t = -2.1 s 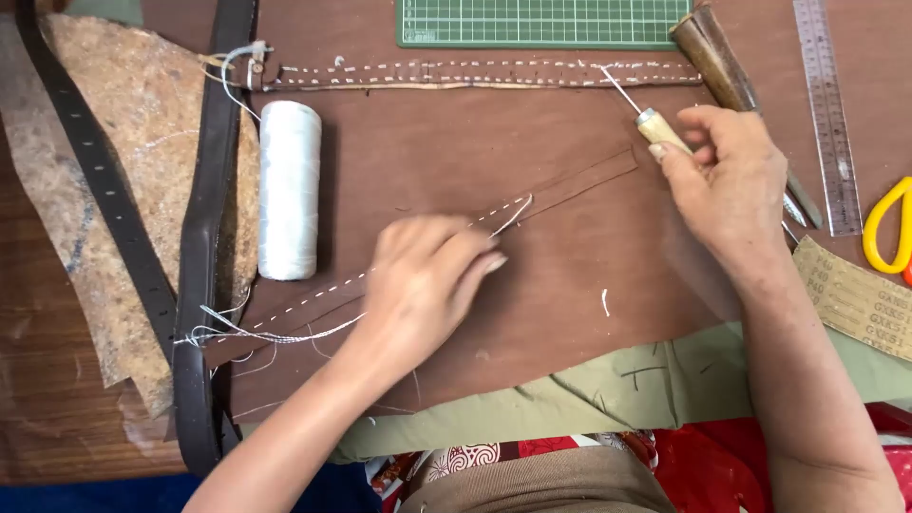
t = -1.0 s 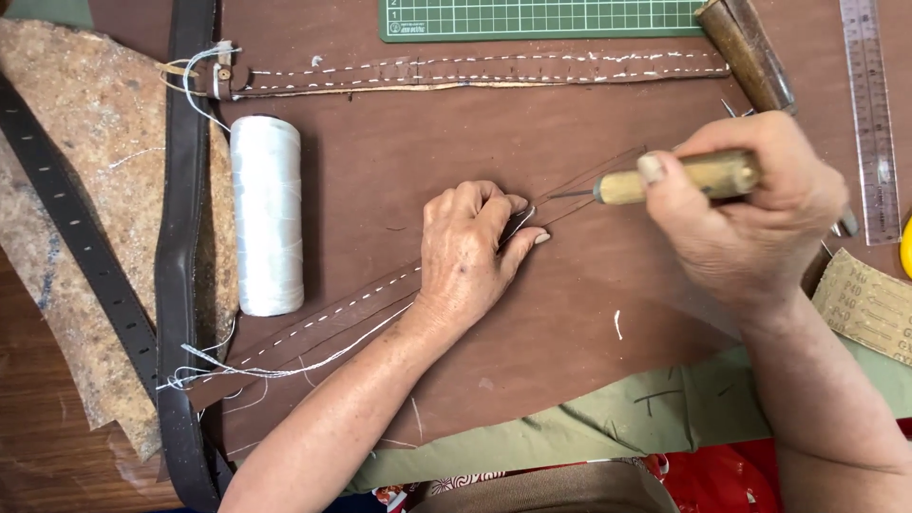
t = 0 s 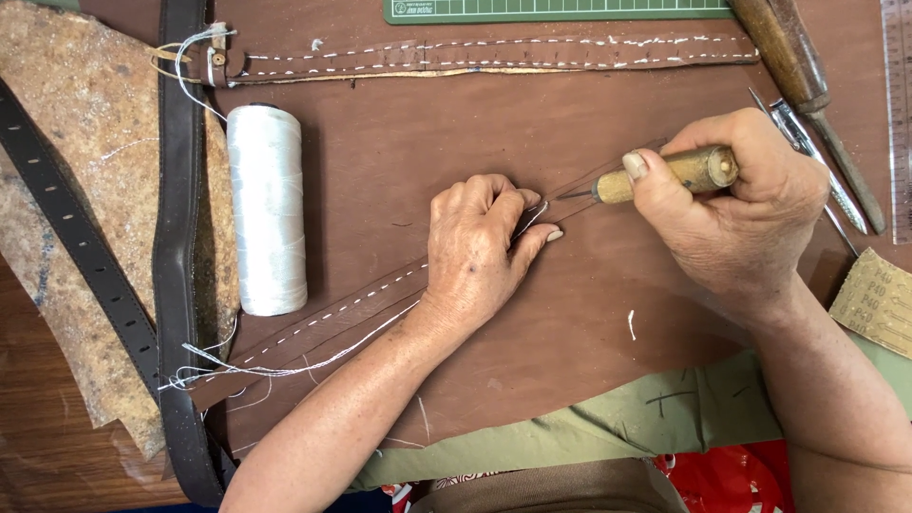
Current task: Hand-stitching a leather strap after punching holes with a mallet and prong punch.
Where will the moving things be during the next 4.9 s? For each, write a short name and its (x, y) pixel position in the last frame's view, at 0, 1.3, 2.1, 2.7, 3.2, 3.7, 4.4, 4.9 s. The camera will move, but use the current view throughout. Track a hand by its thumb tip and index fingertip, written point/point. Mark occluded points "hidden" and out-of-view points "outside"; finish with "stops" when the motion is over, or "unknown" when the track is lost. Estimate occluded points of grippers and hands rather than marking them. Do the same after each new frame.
awl punch with light wooden handle: (656, 177) (594, 177) (601, 182) (591, 176) (580, 160) (587, 176) (557, 132) (603, 178)
chisel with dark wooden handle: (807, 97) (799, 48) (803, 103) outside (830, 139) (700, 173) (773, 69) (778, 105)
left hand: (555, 228)/(530, 203) (603, 209)/(608, 170) (612, 218)/(615, 177) (605, 212)/(603, 187) (603, 199)/(592, 171) (607, 204)/(578, 204) (584, 182)/(563, 179) (532, 207)/(523, 167)
right hand: (642, 151)/(677, 163) (809, 24)/outside (764, 137)/(821, 31) (888, 48)/outside (770, 55)/(793, 78) (648, 210)/(668, 107) (721, 88)/(768, 32) (607, 192)/(595, 143)

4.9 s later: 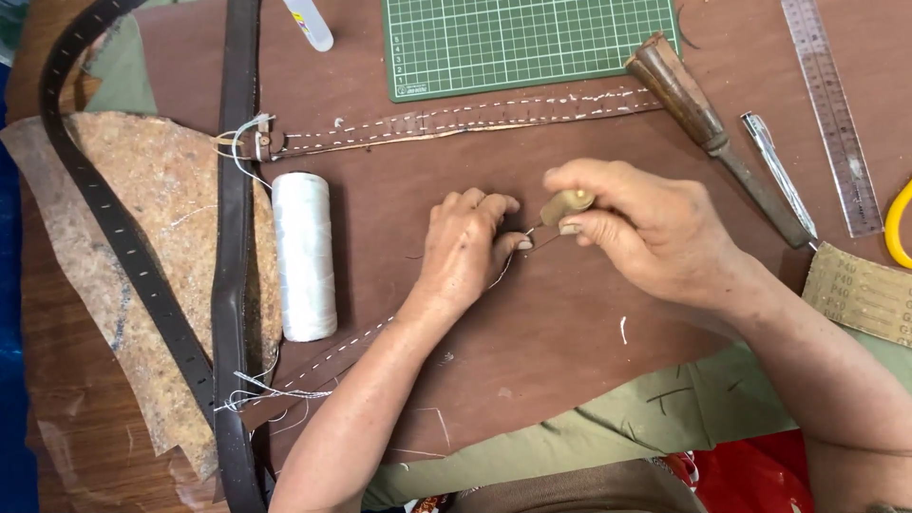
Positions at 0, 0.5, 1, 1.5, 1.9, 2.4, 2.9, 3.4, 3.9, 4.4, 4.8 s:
awl punch with light wooden handle: (563, 208) (584, 195) (581, 207) (591, 185) (596, 167) (631, 155) (623, 163) (626, 160) (624, 160) (620, 163) (595, 184)
left hand: (524, 240)/(513, 208) (533, 245)/(512, 213) (540, 243)/(514, 212) (541, 243)/(522, 213) (537, 243)/(522, 215) (537, 245)/(520, 217) (538, 245)/(518, 216) (537, 245)/(519, 217) (538, 244)/(518, 217) (538, 243)/(518, 217) (562, 225)/(541, 171)
right hand: (569, 219)/(552, 183) (579, 200)/(585, 166) (559, 213)/(562, 189) (576, 198)/(590, 147) (562, 194)/(566, 178) (607, 175)/(617, 143) (593, 183)/(609, 156) (595, 179)/(608, 155) (594, 179)/(608, 157) (590, 184)/(603, 157) (565, 208)/(577, 185)

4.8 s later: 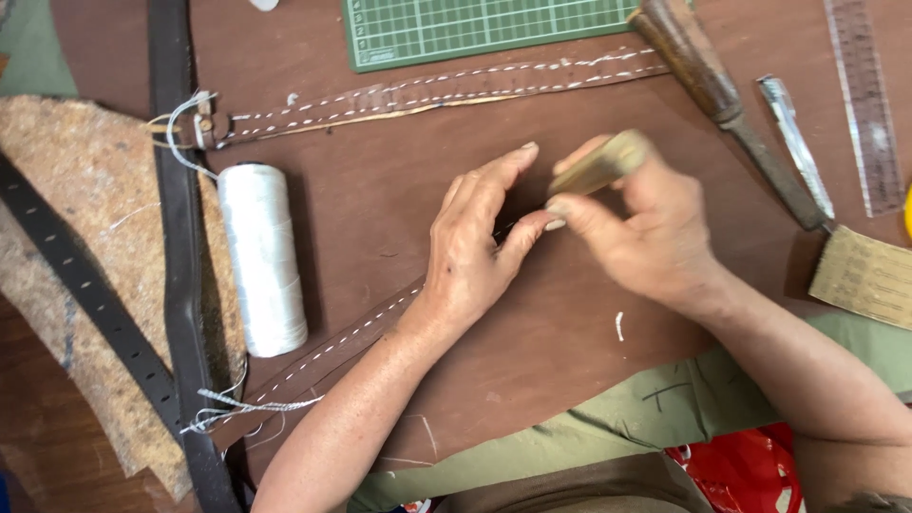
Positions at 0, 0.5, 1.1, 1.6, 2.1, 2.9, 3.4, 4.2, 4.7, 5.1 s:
awl punch with light wooden handle: (591, 170) (576, 195) (566, 184) (561, 187) (558, 203) (567, 181) (628, 153) (663, 117) (649, 146) (641, 144)
chisel with dark wooden handle: (727, 111) (727, 111) (724, 86) (665, 157) (669, 223) (667, 58) stops
left hand: (554, 216)/(529, 154) (553, 214)/(563, 174) (567, 207)/(566, 192) (568, 212)/(564, 188) (570, 221)/(552, 199) (562, 227)/(543, 172) (535, 237)/(510, 186) stops
right hand: (557, 197)/(571, 171) (544, 213)/(558, 182) (702, 107)/(720, 49) (693, 231)/(670, 147) (663, 266)/(655, 182) (535, 204)/(547, 160) (609, 171)/(617, 132) (665, 79)/(702, 77) (614, 130)/(664, 128) (602, 127)/(656, 127)

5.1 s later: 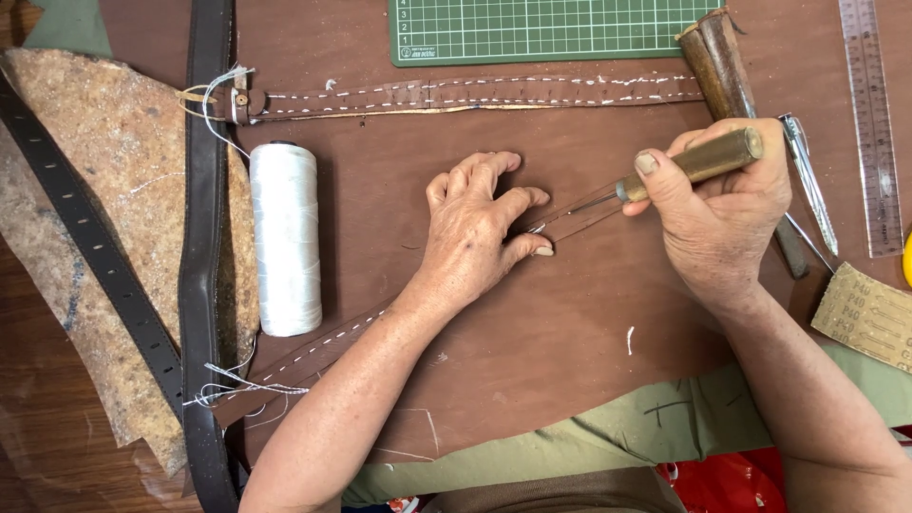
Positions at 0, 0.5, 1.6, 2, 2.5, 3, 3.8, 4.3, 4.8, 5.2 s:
awl punch with light wooden handle: (680, 168) (676, 171) (610, 196) (631, 209) (625, 201) (615, 196) (598, 201) (625, 177) (648, 184) (659, 185)
chisel with dark wooden handle: (731, 100) (731, 100) (731, 100) (825, 129) (764, 214) (777, 208) (764, 156) stops
left hand: (553, 250)/(539, 202) (553, 251)/(539, 203) (605, 227)/(593, 181) (619, 232)/(616, 194) (615, 225)/(608, 195) (608, 224)/(598, 192) (584, 223)/(577, 186) (562, 243)/(536, 198) stops
right hand: (643, 148)/(696, 154) (639, 152)/(692, 154) (644, 179)/(674, 118) (754, 149)/(802, 54) (719, 245)/(705, 176) (764, 275)/(724, 269) (615, 224)/(571, 177) (594, 189)/(632, 160) (598, 183)/(644, 163) (643, 182)/(685, 131)

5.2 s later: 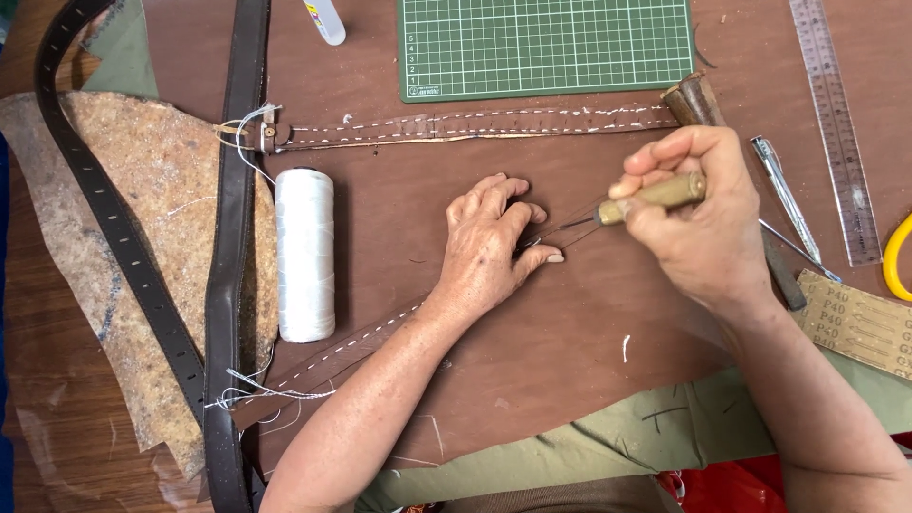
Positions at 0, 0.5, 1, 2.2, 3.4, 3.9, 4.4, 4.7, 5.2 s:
awl punch with light wooden handle: (641, 202) (658, 199) (647, 192) (657, 183) (643, 195) (630, 204) (635, 214) (640, 223) (630, 219)
chisel with dark wooden handle: (701, 114) (701, 114) (701, 114) (701, 114) (701, 114) (701, 114) (742, 175) outside (786, 219)
left hand: (561, 256)/(534, 221) (564, 256)/(537, 220) (568, 259)/(544, 224) (562, 260)/(542, 230) (560, 261)/(546, 223) (651, 226)/(650, 176) (646, 239)/(644, 213) (648, 244)/(650, 223) (640, 243)/(637, 218)
right hand: (627, 200)/(660, 155) (646, 186)/(684, 168) (638, 157)/(679, 145) (598, 204)/(619, 190) (592, 214)/(616, 193) (593, 221)/(601, 220) (704, 182)/(735, 140) outside (731, 235)/(728, 173)

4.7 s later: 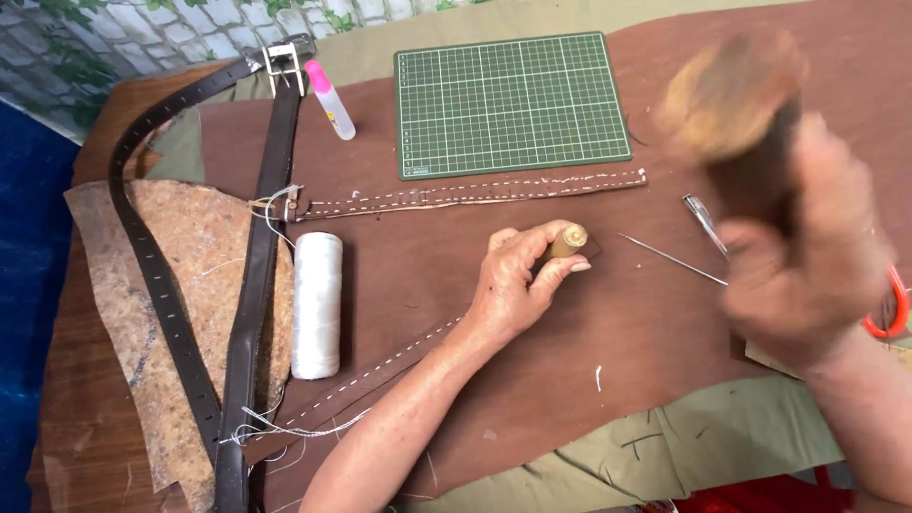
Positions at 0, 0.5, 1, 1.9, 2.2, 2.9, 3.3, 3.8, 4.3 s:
awl punch with light wooden handle: (567, 242) (560, 240) (555, 233) (586, 235) (601, 247) (634, 258) stops
chisel with dark wooden handle: (770, 185) (642, 221) (680, 172) (675, 214) stops
left hand: (579, 261)/(579, 245) (573, 260)/(569, 242) (579, 258)/(566, 227) (543, 291)/(533, 229) (544, 293)/(536, 230) (553, 282)/(537, 236) (532, 265)/(522, 245) (525, 341)/(517, 318) (509, 382)/(498, 357)
right hand: (737, 233)/(813, 139) (630, 245)/(615, 199) (657, 173)/(677, 131) (565, 223)/(610, 213) (638, 216)/(644, 225) (737, 356)/(757, 307) (759, 329)/(764, 307) (759, 366)/(770, 303) (772, 373)/(779, 303)

